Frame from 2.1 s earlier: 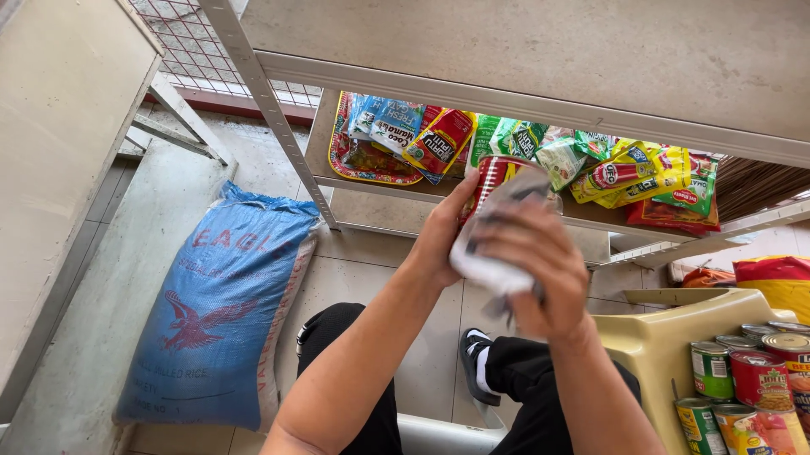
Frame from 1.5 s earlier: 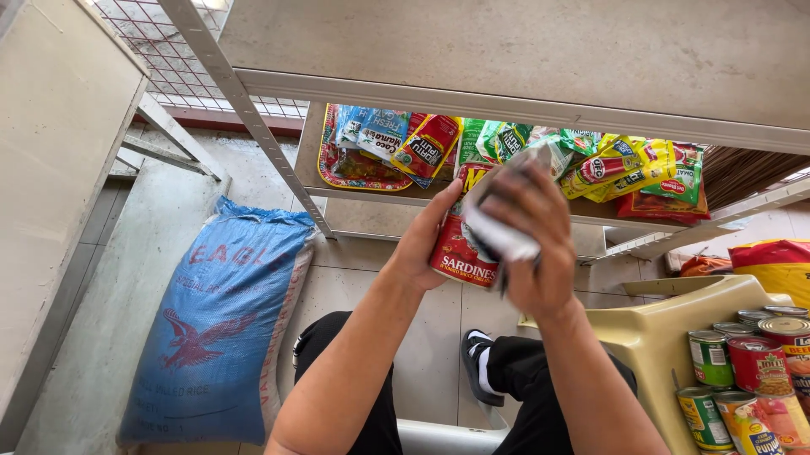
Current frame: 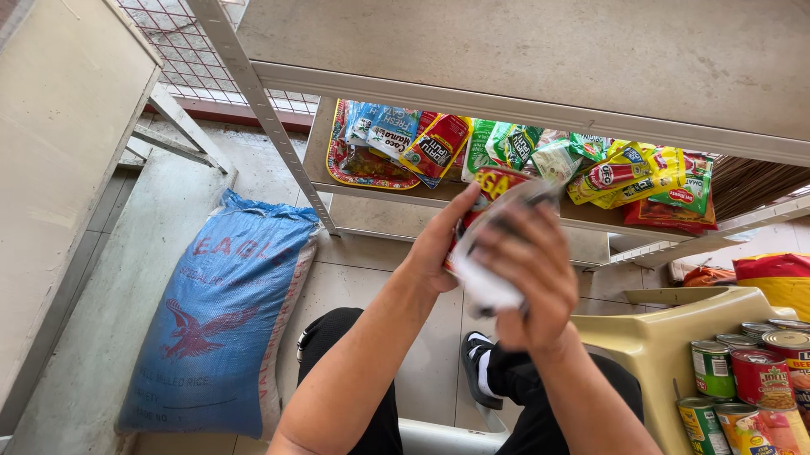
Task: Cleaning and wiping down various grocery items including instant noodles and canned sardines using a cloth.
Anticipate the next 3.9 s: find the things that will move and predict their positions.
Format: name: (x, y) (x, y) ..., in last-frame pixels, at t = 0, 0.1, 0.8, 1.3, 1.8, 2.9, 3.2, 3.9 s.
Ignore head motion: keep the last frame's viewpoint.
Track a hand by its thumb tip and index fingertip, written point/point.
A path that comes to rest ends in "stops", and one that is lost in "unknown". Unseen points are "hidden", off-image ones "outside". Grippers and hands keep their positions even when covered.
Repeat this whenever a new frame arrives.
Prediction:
red Mega sardines can: (486, 217) (487, 210) (487, 213) (491, 213) (498, 213) (494, 218) (492, 252) (479, 199)
gray and white cloth: (501, 246) (481, 276) (501, 247) (485, 260) (491, 259) (478, 279) (523, 237) (498, 211)
left hand: (469, 186)/(507, 196) (461, 181)/(505, 192) (459, 176)/(509, 190) (462, 177)/(512, 189) (458, 179)/(511, 198) (454, 175)/(500, 181) (480, 203)/(511, 204) (443, 165)/(499, 166)
right hand: (517, 271)/(493, 234) (494, 312)/(463, 279) (508, 285)/(478, 261) (479, 314)/(457, 278) (460, 314)/(451, 275) (469, 322)/(449, 285) (526, 265)/(493, 229) (506, 238)/(471, 218)

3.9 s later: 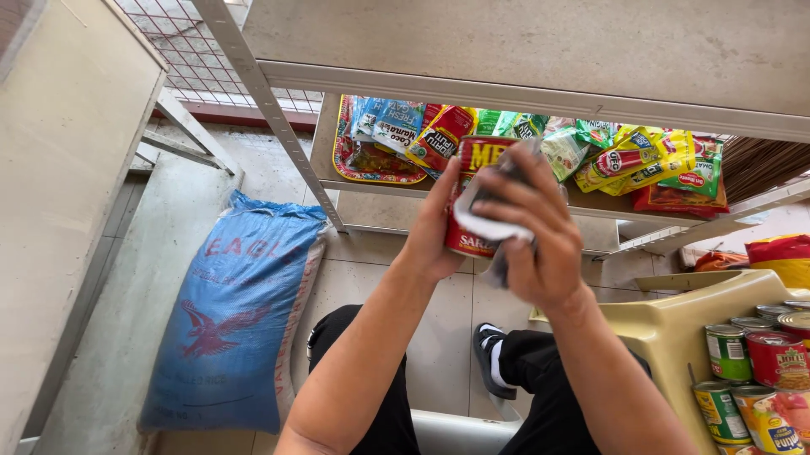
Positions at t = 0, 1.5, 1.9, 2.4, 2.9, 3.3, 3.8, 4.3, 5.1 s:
red Mega sardines can: (482, 197) (502, 212) (484, 158) (504, 204) (477, 197) (478, 163) (495, 207) (479, 213) (480, 193)
gray and white cloth: (502, 209) (546, 155) (489, 206) (554, 148) (511, 190) (471, 217) (550, 167) (518, 170) (512, 178)
left hand: (446, 164)/(502, 163) (486, 167)/(513, 154) (448, 147)/(506, 154) (482, 169)/(521, 166) (452, 153)/(508, 165) (444, 151)/(493, 161) (475, 170)/(515, 167) (455, 161)/(504, 164) (458, 163)/(492, 157)
right hand: (512, 235)/(475, 216) (538, 193)/(523, 155) (467, 267)/(453, 222) (549, 193)/(530, 141) (475, 246)/(466, 200) (449, 273)/(437, 221) (559, 182)/(545, 129) (491, 220)/(476, 181) (515, 217)/(500, 175)

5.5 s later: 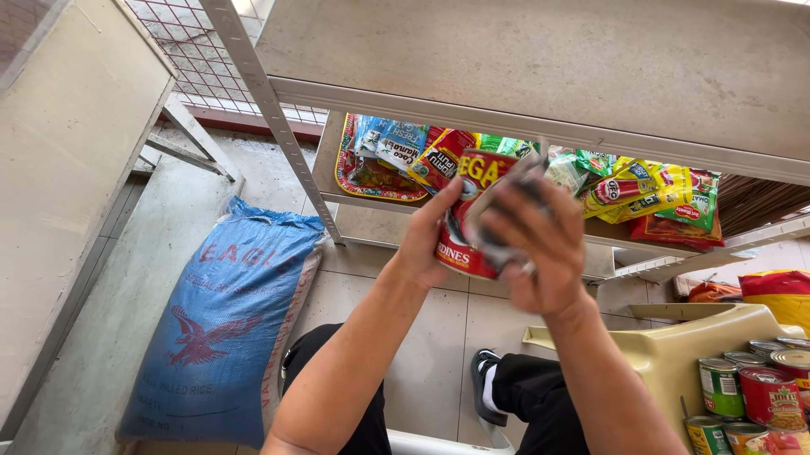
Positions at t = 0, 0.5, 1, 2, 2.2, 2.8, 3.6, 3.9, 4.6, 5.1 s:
red Mega sardines can: (480, 215) (480, 197) (473, 210) (479, 215) (494, 228) (499, 228) (530, 211) (544, 201) (524, 185) (508, 186)
gray and white cloth: (509, 212) (469, 265) (490, 234) (522, 213) (545, 188) (553, 200) (578, 238) (571, 249) (531, 225) (531, 236)
left hand: (450, 178)/(495, 178) (443, 171)/(495, 181) (450, 177)/(493, 175) (441, 179)/(489, 176) (469, 197)/(506, 198) (473, 196)/(507, 190) (503, 192)/(555, 192) (503, 173)/(559, 177) (493, 177)/(542, 188) (475, 167)/(523, 168)
right hand: (503, 262)/(482, 221) (455, 318)/(436, 279) (478, 277)/(471, 222) (493, 275)/(476, 230) (544, 232)/(543, 170) (557, 231)/(541, 173) (608, 300)/(544, 239) (584, 315)/(535, 250) (484, 285)/(489, 230) (537, 297)/(519, 229)

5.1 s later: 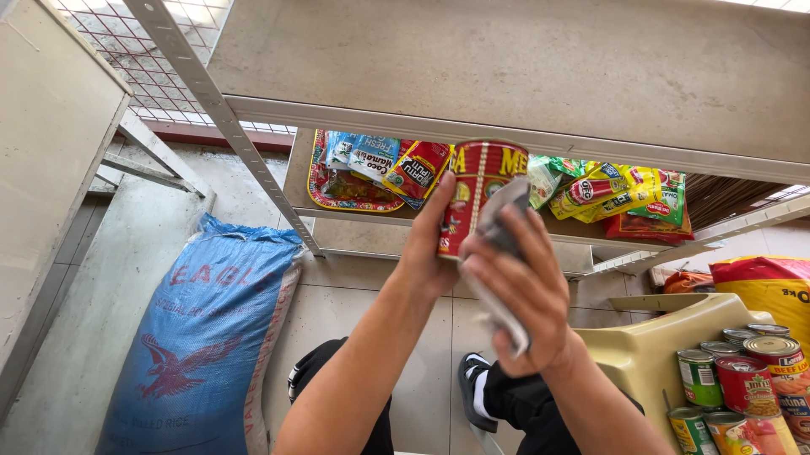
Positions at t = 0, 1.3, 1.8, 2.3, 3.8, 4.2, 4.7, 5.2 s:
red Mega sardines can: (481, 200) (478, 222) (493, 247) (475, 214) (478, 220) (488, 228) (484, 231) (483, 224)
gray and white cloth: (501, 253) (497, 243) (542, 224) (469, 272) (492, 247) (536, 204) (505, 239) (500, 240)
left hand: (448, 182)/(496, 181) (452, 197)/(487, 186) (470, 207)/(507, 213) (433, 180)/(484, 188) (456, 196)/(492, 193) (464, 195)/(496, 189) (458, 200)/(499, 202) (460, 204)/(499, 204)
right hand: (510, 314)/(490, 245) (513, 285)/(487, 225) (558, 261)/(520, 204) (444, 326)/(425, 285) (512, 293)/(477, 238) (546, 239)/(530, 186) (495, 306)/(463, 260) (492, 305)/(457, 258)

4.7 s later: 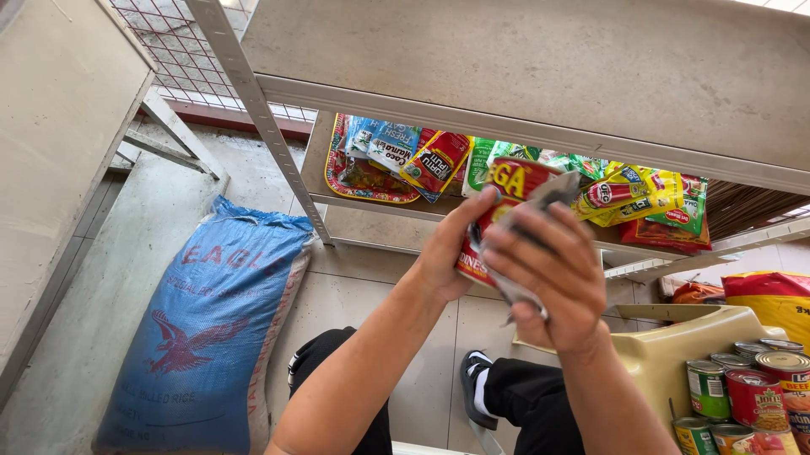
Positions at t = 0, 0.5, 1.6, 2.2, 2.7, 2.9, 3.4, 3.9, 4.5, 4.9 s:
red Mega sardines can: (504, 225) (503, 217) (515, 262) (500, 221) (479, 207) (491, 222) (480, 197) (508, 259) (483, 200) (509, 242)
gray and white cloth: (532, 234) (527, 235) (585, 230) (511, 287) (510, 239) (534, 227) (486, 248) (587, 219) (487, 268) (571, 207)
left hand: (479, 191)/(520, 195) (481, 196)/(520, 198) (505, 215)/(538, 221) (471, 191)/(513, 201) (443, 172)/(503, 171) (459, 179)/(511, 180) (456, 178)/(500, 186) (500, 215)/(526, 229) (450, 170)/(497, 182) (492, 196)/(525, 202)
right hand: (519, 302)/(485, 254) (517, 301)/(479, 251) (582, 285)/(532, 232) (489, 381)/(498, 293) (492, 304)/(509, 232) (526, 282)/(515, 220) (482, 295)/(475, 237) (560, 253)/(574, 198) (487, 314)/(465, 262) (574, 242)/(556, 186)

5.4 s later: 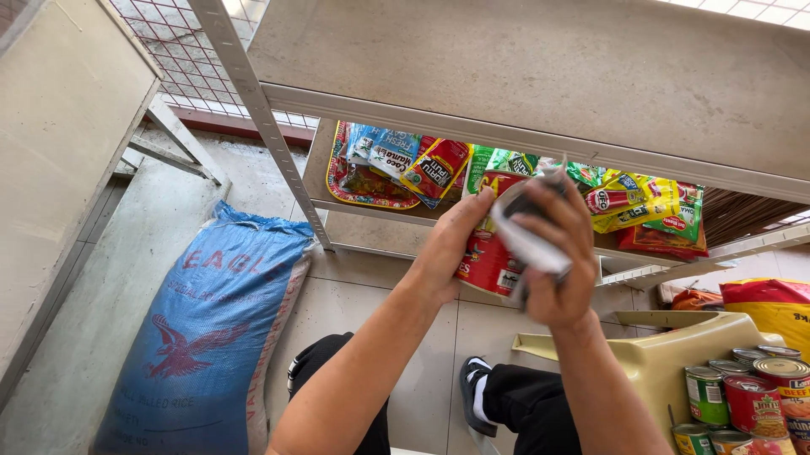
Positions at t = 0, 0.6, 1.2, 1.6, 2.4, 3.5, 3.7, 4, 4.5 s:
red Mega sardines can: (497, 236) (496, 242) (496, 210) (501, 241) (495, 238) (502, 214) (496, 228) (503, 242) (501, 242)
gray and white cloth: (532, 230) (525, 234) (500, 284) (561, 216) (555, 226) (490, 290) (525, 254) (546, 243) (538, 249)
left hand: (478, 189)/(511, 197) (478, 188)/(518, 196) (460, 179)/(514, 200) (484, 199)/(519, 204) (479, 193)/(516, 198) (467, 177)/(516, 189) (472, 180)/(523, 191) (488, 190)/(530, 196) (485, 190)/(529, 201)
right hand: (524, 265)/(505, 228) (521, 275)/(502, 245) (527, 330)/(484, 292) (561, 250)/(546, 185) (562, 253)/(544, 186) (469, 338)/(453, 296) (508, 289)/(487, 247) (563, 261)/(531, 207) (519, 292)/(499, 249)

